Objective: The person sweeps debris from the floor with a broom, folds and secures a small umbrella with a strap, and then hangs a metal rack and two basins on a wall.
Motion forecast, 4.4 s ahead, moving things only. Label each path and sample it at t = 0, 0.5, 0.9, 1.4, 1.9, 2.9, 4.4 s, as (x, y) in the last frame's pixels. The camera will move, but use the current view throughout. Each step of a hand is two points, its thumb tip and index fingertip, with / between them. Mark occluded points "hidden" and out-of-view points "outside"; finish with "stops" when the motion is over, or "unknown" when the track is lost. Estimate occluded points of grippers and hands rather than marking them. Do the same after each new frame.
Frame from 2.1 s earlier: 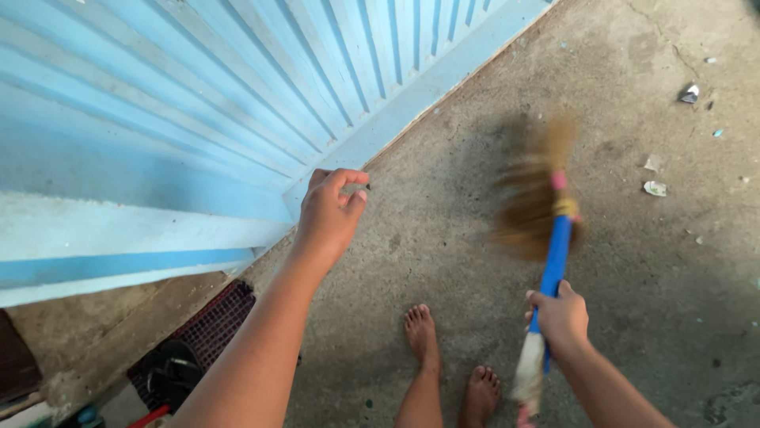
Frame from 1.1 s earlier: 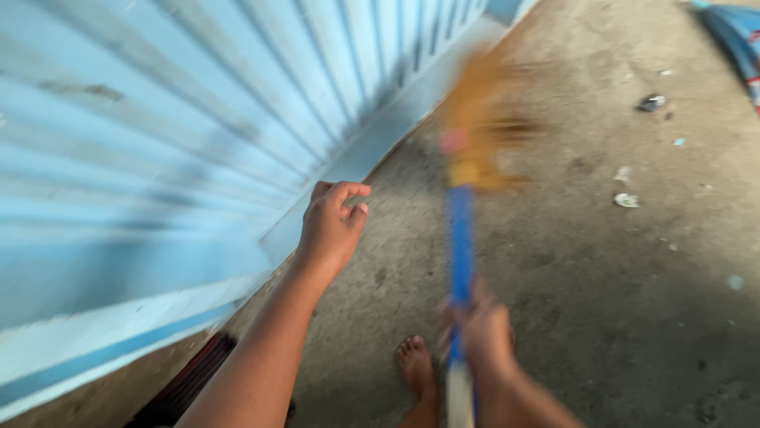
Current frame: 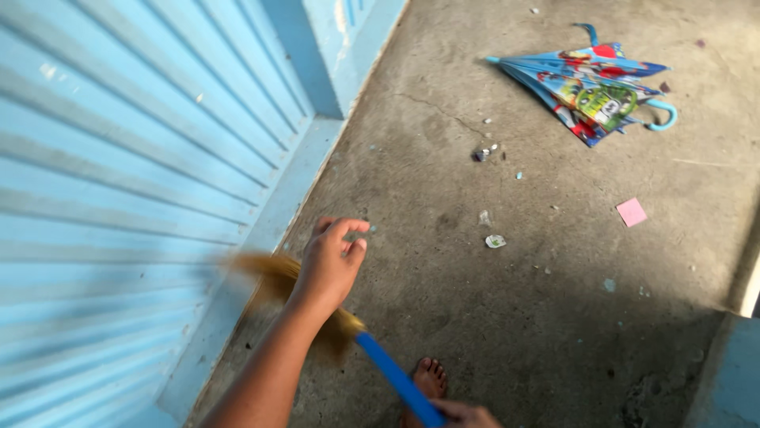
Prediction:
straw broom with blue handle: (360, 335) (531, 162) (502, 56) outside (596, 1) outside outside
small blue cartoon umbrella: (588, 92) (588, 92) (588, 92) (588, 92) (588, 92) (617, 97) outside
white and green paper scrap: (495, 241) (534, 196) (534, 202) stops
left hand: (364, 242)/(364, 227) (461, 170)/(467, 152) (525, 131)/(564, 92) (593, 32)/(610, 10) (579, 23)/(581, 5) (530, 35)/(498, 52) outside
right hand: (441, 410)/(436, 390) (518, 263)/(530, 257) (558, 114)/(546, 119) (621, 56)/(605, 61) (610, 101)/(601, 110) (614, 125)/(611, 125) (617, 66)/(612, 81)

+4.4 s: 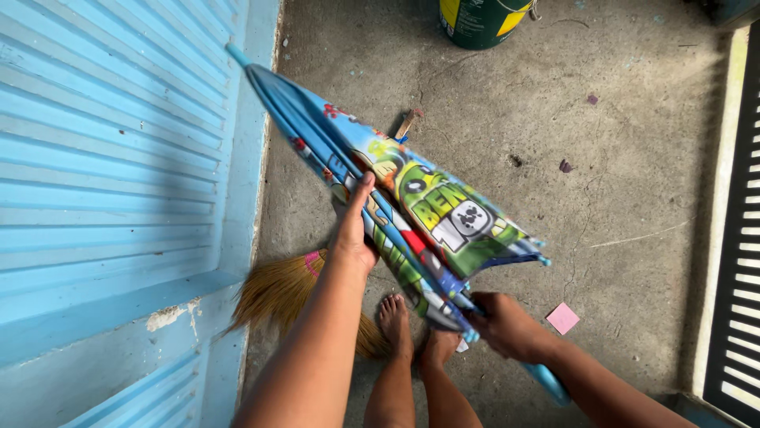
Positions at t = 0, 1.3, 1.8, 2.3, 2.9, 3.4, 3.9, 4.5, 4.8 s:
small blue cartoon umbrella: (398, 214) (361, 210) (370, 228) (381, 208) (387, 204) (357, 207) (407, 239) (454, 229) (397, 258)
left hand: (366, 175)/(368, 172) (355, 167)/(356, 173) (353, 175)/(358, 197) (408, 197)/(403, 220) (409, 185)/(406, 213) (376, 187)/(385, 193) (384, 205)/(399, 218) (416, 221)/(424, 253) (407, 279)/(395, 240)
right hand: (465, 315)/(468, 319) (471, 350)/(467, 371) (475, 329)/(476, 369) (459, 244)/(437, 249) (442, 229)/(434, 234) (422, 271)/(421, 263) (427, 274)/(430, 266) (451, 249)/(452, 243) (424, 257)/(422, 259)

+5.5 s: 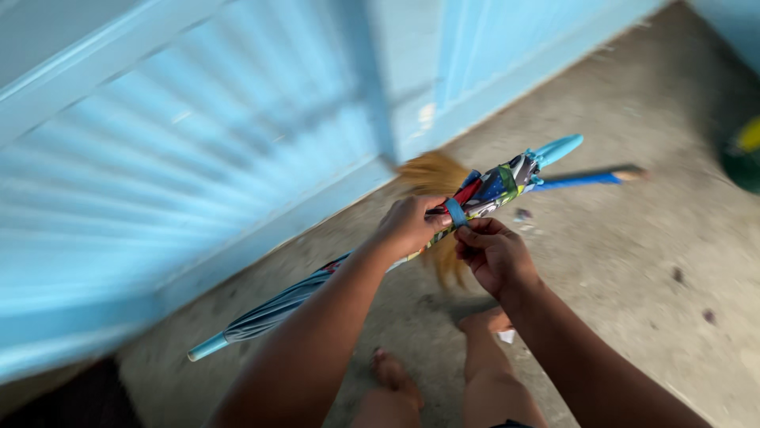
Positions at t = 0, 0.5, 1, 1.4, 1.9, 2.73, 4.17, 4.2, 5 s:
small blue cartoon umbrella: (437, 221) (263, 295) (65, 371) outside outside outside outside outside outside
left hand: (450, 221)/(444, 200) (255, 282)/(271, 281) (52, 376)/(79, 369) outside outside outside unknown
right hand: (466, 229)/(470, 225) (276, 285)/(272, 261) (69, 375)/(51, 360) outside outside outside outside outside outside

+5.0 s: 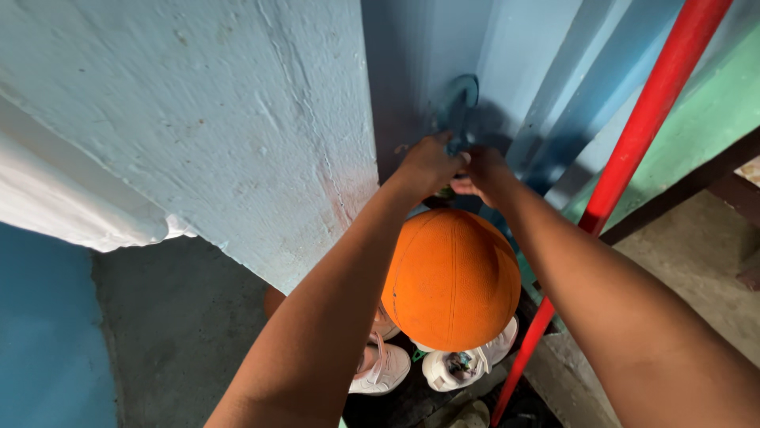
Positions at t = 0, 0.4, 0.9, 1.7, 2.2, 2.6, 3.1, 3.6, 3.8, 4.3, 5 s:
left hand: (467, 158)/(450, 134) (458, 166)/(446, 140) (499, 165)/(489, 141) outside unknown
right hand: (462, 155)/(458, 158) (465, 149)/(458, 149) (492, 164)/(481, 157) outside unknown

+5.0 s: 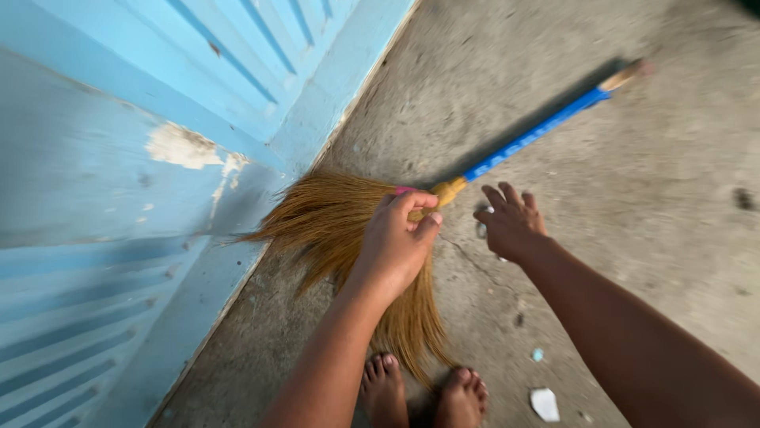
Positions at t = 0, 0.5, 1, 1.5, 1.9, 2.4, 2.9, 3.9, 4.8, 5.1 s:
straw broom with blue handle: (455, 185) (465, 203) (480, 290) (484, 419) outside outside outside outside outside outside
white and green paper scrap: (544, 404) (544, 404) (544, 404) (544, 404) (544, 404) (544, 404) (604, 398) (616, 330) stops
left hand: (439, 217)/(433, 205) (427, 218)/(421, 204) (443, 321)/(433, 288) outside outside outside outside outside outside outside
right hand: (495, 241)/(477, 214) (492, 218)/(475, 214) (521, 305)/(472, 307) outside/(502, 400) outside outside outside outside outside outside

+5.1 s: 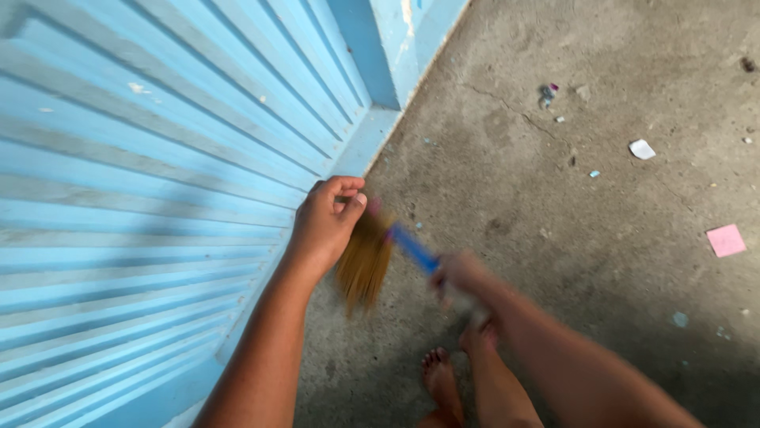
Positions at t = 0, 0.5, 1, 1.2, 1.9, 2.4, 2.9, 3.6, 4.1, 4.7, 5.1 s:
straw broom with blue handle: (398, 233) (450, 197) (644, 127) (636, 194) (670, 403) (759, 377) outside outside outside outside outside
pink square paper: (726, 240) (726, 240) (726, 240) (726, 240) (726, 240) outside outside stops
white and green paper scrap: (641, 149) (641, 149) (685, 88) (704, 61) (691, 28) stops
crumpled purple and yellow wrapper: (547, 95) (547, 95) (569, 74) (579, 64) (566, 79) stops
left hand: (365, 196)/(362, 183) (490, 124)/(487, 114) (595, 108)/(592, 99) (661, 114)/(663, 105) outside outside outside outside outside outside outside
right hand: (433, 279)/(430, 269) (527, 303)/(510, 267) (633, 265)/(661, 231) (621, 369)/(637, 374) (603, 412)/(598, 423) outside (759, 363)/(743, 366) outside (749, 407)/(740, 410) outside outside

